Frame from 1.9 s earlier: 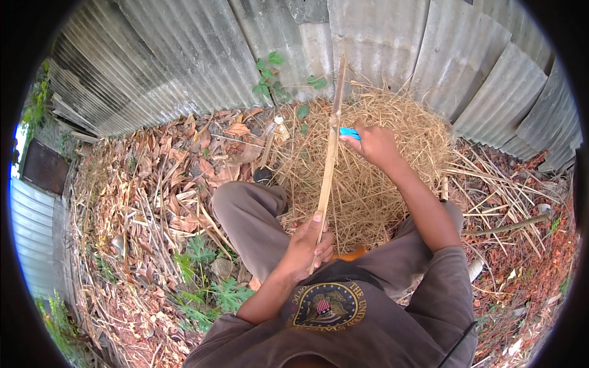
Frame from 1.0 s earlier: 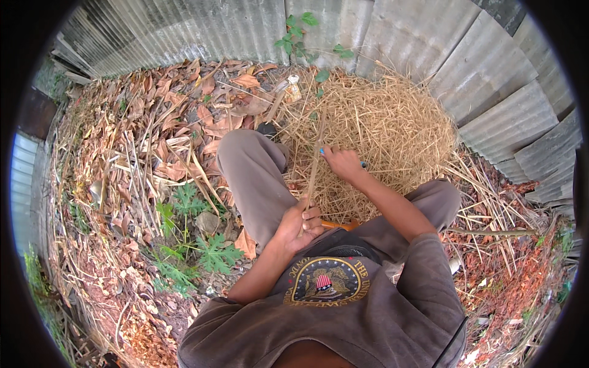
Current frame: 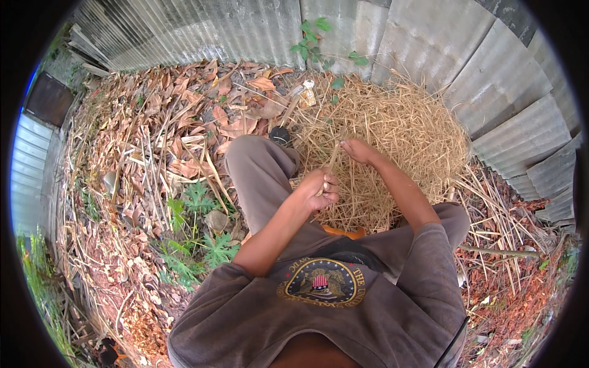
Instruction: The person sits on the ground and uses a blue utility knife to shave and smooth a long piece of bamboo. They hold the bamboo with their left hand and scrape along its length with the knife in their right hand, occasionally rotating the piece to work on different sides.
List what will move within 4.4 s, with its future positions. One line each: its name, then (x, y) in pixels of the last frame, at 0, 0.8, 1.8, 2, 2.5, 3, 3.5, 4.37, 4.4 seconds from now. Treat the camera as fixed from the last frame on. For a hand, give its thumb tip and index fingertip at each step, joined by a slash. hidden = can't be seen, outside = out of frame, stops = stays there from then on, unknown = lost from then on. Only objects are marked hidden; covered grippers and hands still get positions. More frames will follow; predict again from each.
long bamboo strip: (334, 156) (333, 150) (337, 160) (336, 169) (356, 169) (366, 158) (366, 148) (368, 155) (368, 155)
blue utility knife: (355, 152) (358, 151) (360, 160) (368, 160) (395, 144) (401, 135) (408, 132) (398, 140) (396, 142)
left hand: (331, 168)/(329, 173) (334, 161)/(329, 162) (333, 178)/(333, 184) (325, 200)/(327, 213) (335, 213)/(340, 230) (355, 193)/(355, 208) (348, 186)/(349, 203) (355, 192)/(358, 209) (356, 193)/(358, 210)
right hand: (341, 143)/(347, 149) (342, 140)/(346, 143) (344, 148)/(350, 153) (353, 146)/(356, 157) (385, 141)/(379, 131) (392, 137)/(391, 132) (400, 130)/(398, 124) (388, 137)/(389, 133) (386, 137)/(388, 134)

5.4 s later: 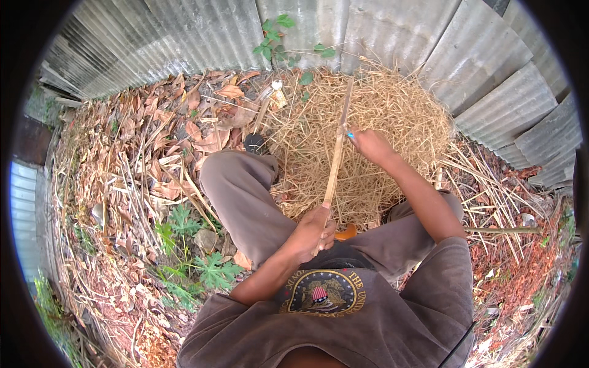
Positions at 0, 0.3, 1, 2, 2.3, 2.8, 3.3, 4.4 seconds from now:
long bamboo strip: (336, 163) (335, 170) (327, 170) (317, 167) (317, 164) (329, 161) (341, 158) (343, 156)
blue utility knife: (364, 142) (363, 148) (358, 148) (346, 152) (349, 155) (361, 144) (379, 128) (372, 142)
left hand: (327, 202)/(332, 216) (321, 204)/(324, 217) (315, 201)/(321, 215) (307, 197)/(307, 209) (307, 195)/(308, 206) (317, 205)/(321, 220) (320, 212)/(325, 229) (313, 213)/(320, 229)
right hand: (356, 138)/(358, 137) (351, 149)/(354, 149) (343, 144)/(351, 142) (330, 143)/(338, 154) (330, 144)/(339, 153) (344, 134)/(350, 140) (360, 133)/(366, 125) (360, 135)/(364, 148)

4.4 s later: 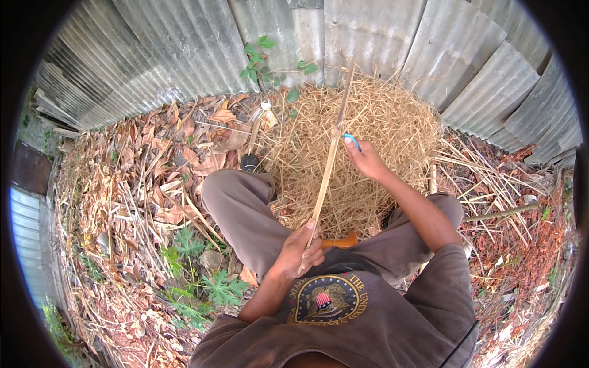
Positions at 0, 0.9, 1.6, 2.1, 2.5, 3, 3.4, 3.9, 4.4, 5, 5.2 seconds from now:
long bamboo strip: (329, 164) (338, 200) (333, 165) (312, 164) (285, 170) (316, 149) (318, 149) (318, 141) (328, 157) (330, 151) (334, 146)
blue utility knife: (358, 148) (394, 121) (364, 142) (355, 154) (458, 117) (394, 128) (341, 179) (341, 170) (357, 139) (361, 141) (392, 132)
left hand: (308, 221)/(316, 235) (314, 243)/(318, 256) (308, 234)/(308, 247) (295, 229)/(298, 242) (280, 231)/(284, 242) (310, 221)/(313, 228) (307, 204)/(316, 214) (314, 209)/(317, 214) (323, 230)/(322, 232) (324, 222)/(323, 229) (327, 222)/(326, 228)
right hand: (345, 143)/(351, 155) (388, 102)/(389, 125) (347, 131)/(349, 142) (336, 160)/(343, 166) (466, 101)/(458, 102) (380, 119)/(389, 130) (321, 189)/(340, 180) (323, 174)/(347, 165) (337, 151)/(359, 141) (350, 119)/(365, 139) (352, 124)/(364, 143)

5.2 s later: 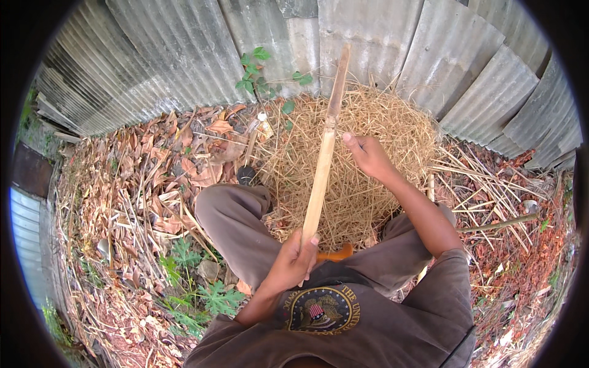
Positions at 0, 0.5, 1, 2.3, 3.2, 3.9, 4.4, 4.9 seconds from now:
long bamboo strip: (324, 163) (330, 215) (323, 143) (309, 223) (330, 194) (317, 157) (323, 158) (329, 172)
blue utility knife: (386, 145) (443, 127) (355, 163) (434, 123) (398, 106) (358, 162) (342, 170) (361, 133)
left hand: (317, 239)/(316, 244) (293, 277)/(292, 275) (321, 217)/(321, 222) (279, 280)/(278, 281) (298, 270)/(296, 271) (299, 229)/(307, 238) (304, 217)/(315, 229) (308, 241)/(313, 255)
right hand: (344, 139)/(357, 157) (427, 102)/(436, 120) (338, 172)/(359, 165) (423, 102)/(427, 120) (384, 97)/(400, 111) (340, 171)/(360, 166) (321, 184)/(345, 173) (343, 134)/(362, 130)

